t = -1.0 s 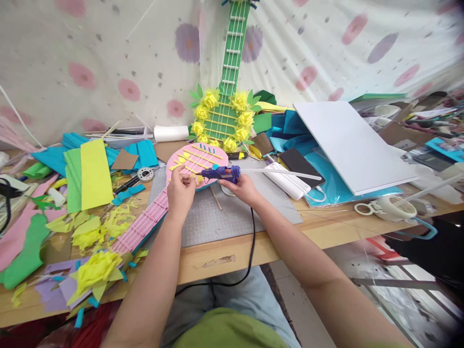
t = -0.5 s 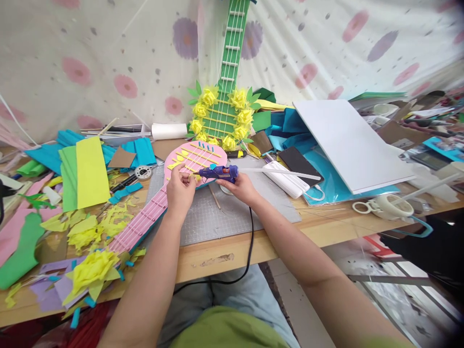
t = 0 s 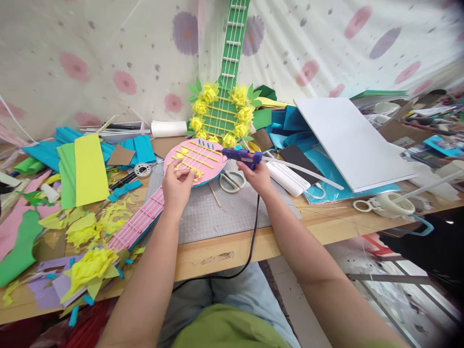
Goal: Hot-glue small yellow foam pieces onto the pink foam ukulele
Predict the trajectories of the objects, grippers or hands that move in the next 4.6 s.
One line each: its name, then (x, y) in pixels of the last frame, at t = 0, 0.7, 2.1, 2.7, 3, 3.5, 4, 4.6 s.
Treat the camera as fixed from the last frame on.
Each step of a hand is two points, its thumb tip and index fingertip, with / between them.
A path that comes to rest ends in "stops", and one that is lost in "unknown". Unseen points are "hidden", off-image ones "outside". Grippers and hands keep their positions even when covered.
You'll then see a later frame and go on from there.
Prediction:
small yellow foam strip: (184, 170) (172, 169) (192, 171) stops
left hand: (195, 171)/(183, 159) (181, 171)/(170, 157) (191, 174)/(185, 165) (189, 174)/(188, 167) (188, 163)/(185, 165) (188, 173)/(190, 167) (187, 171)/(188, 172) (186, 174)/(186, 174)
right hand: (237, 162)/(237, 165) (241, 166)/(250, 165) (198, 176)/(194, 166) (192, 174)/(184, 166) (194, 171)/(189, 164) (197, 170)/(191, 163) (198, 172)/(191, 160) (201, 178)/(187, 168)

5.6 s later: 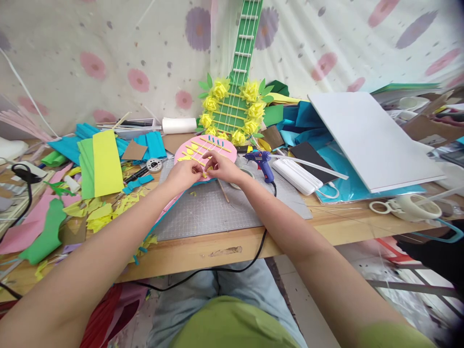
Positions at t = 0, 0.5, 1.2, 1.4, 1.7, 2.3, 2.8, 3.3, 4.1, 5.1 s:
left hand: (204, 175)/(202, 176) (205, 175)/(204, 175) (204, 174)/(204, 174) (205, 175)/(202, 167) (203, 176)/(200, 164) (205, 176)/(201, 165) (207, 177)/(203, 165) (212, 176)/(207, 166) (181, 161)/(180, 156) (185, 159)/(182, 157)
right hand: (210, 173)/(203, 160) (209, 173)/(203, 161) (207, 176)/(203, 160) (206, 175)/(203, 161) (208, 174)/(203, 162) (207, 175)/(204, 162) (208, 174)/(204, 162) (208, 174)/(205, 160) (236, 166)/(234, 162) (235, 171)/(237, 171)

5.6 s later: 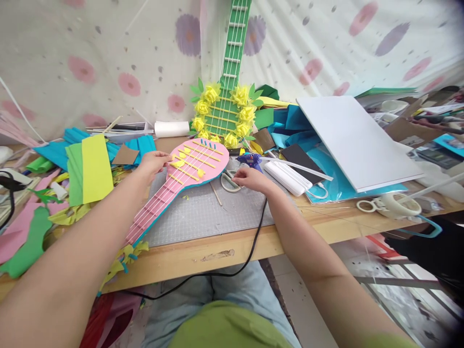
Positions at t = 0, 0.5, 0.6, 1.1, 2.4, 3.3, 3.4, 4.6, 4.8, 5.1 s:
blue hot glue gun: (252, 160) (252, 160) (252, 160) (252, 160) (251, 161) (251, 161) (252, 160) (245, 155) (239, 162) (236, 164)
small yellow foam strip: hidden hidden hidden hidden (177, 158) (176, 156) (175, 156) (193, 161) (198, 161) (202, 163)
left hand: (174, 159)/(170, 158) (158, 170)/(152, 169) (153, 174)/(148, 174) (149, 180)/(139, 180) (177, 161)/(175, 159) (177, 161)/(175, 156) (175, 160)/(175, 155) (195, 163)/(188, 157) (200, 164)/(193, 157) (203, 164)/(196, 157)
right hand: (231, 180)/(235, 182) (230, 178)/(233, 180) (231, 178)/(233, 180) (231, 178)/(234, 181) (254, 178)/(264, 185) (247, 167)/(251, 167) (247, 167)/(251, 167) (241, 161)/(242, 167) (232, 168)/(234, 171) (228, 171)/(231, 171)

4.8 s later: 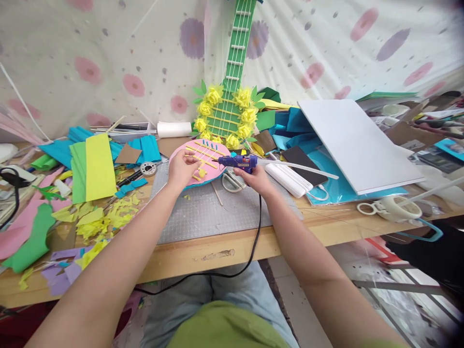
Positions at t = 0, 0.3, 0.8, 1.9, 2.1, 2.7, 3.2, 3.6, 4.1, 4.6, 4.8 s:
blue hot glue gun: (240, 162) (237, 165) (236, 164) (257, 157) (253, 160) stops
small yellow foam strip: (200, 160) (204, 163) (205, 162) (208, 158) (205, 158) (200, 164) (202, 161) (202, 163) (207, 170) (207, 173) (206, 173)
left hand: (201, 164)/(195, 157) (205, 164)/(198, 156) (206, 165)/(199, 157) (209, 160)/(202, 155) (206, 160)/(198, 155) (202, 165)/(190, 157) (202, 162)/(189, 156) (200, 164)/(191, 156) (206, 170)/(198, 163) (208, 175)/(199, 168) (205, 175)/(197, 168)
right hand: (233, 168)/(235, 171) (229, 171)/(232, 172) (230, 171)/(230, 170) (251, 161)/(256, 164) (247, 164)/(254, 166) (228, 169)/(229, 168) (208, 162)/(204, 165) (209, 166)/(205, 167) (210, 171)/(212, 171) (211, 176)/(208, 171) (210, 174)/(207, 167)

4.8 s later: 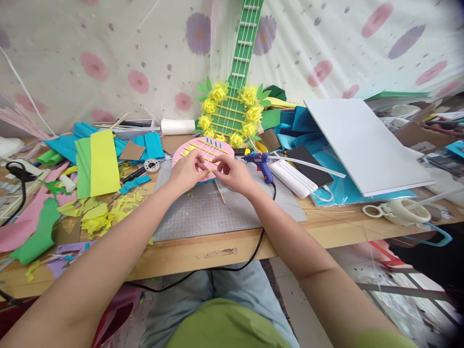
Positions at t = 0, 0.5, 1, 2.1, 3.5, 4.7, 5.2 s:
left hand: (209, 173)/(201, 165) (202, 160)/(197, 155) (182, 158)/(181, 153) (209, 176)/(203, 160) (188, 167)/(185, 157) (177, 159)/(175, 161) (183, 162)/(179, 161)
right hand: (214, 172)/(211, 165) (215, 173)/(212, 174) (212, 173)/(212, 174) (210, 174)/(208, 173) (216, 179)/(208, 169) (239, 176)/(234, 175) (262, 179)/(271, 182)

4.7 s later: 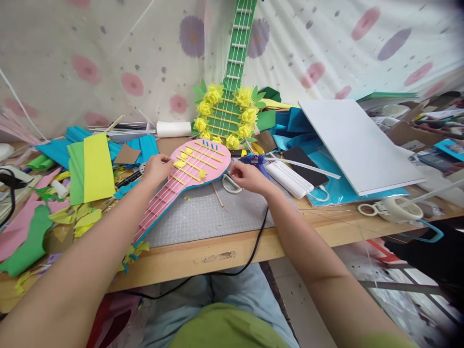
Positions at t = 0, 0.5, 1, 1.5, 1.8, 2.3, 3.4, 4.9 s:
blue hot glue gun: (255, 160) (255, 162) (254, 162) (255, 160) (260, 153) (235, 167) (238, 165) hidden
small yellow foam strip: (176, 162) (179, 162) (178, 159) (174, 151) (187, 155) (197, 168) (201, 163) (191, 150)
left hand: (174, 162)/(171, 165) (179, 165)/(176, 164) (176, 160)/(175, 161) (175, 153)/(172, 151) (188, 160)/(187, 154) (195, 171)/(194, 156) (204, 174)/(203, 158) (192, 153)/(190, 152)
right hand: (236, 178)/(231, 177) (259, 180)/(268, 183) (254, 170)/(261, 168) (251, 165)/(255, 166) (252, 157)/(251, 164) (227, 174)/(233, 181) (231, 170)/(236, 178) (227, 163)/(232, 165)

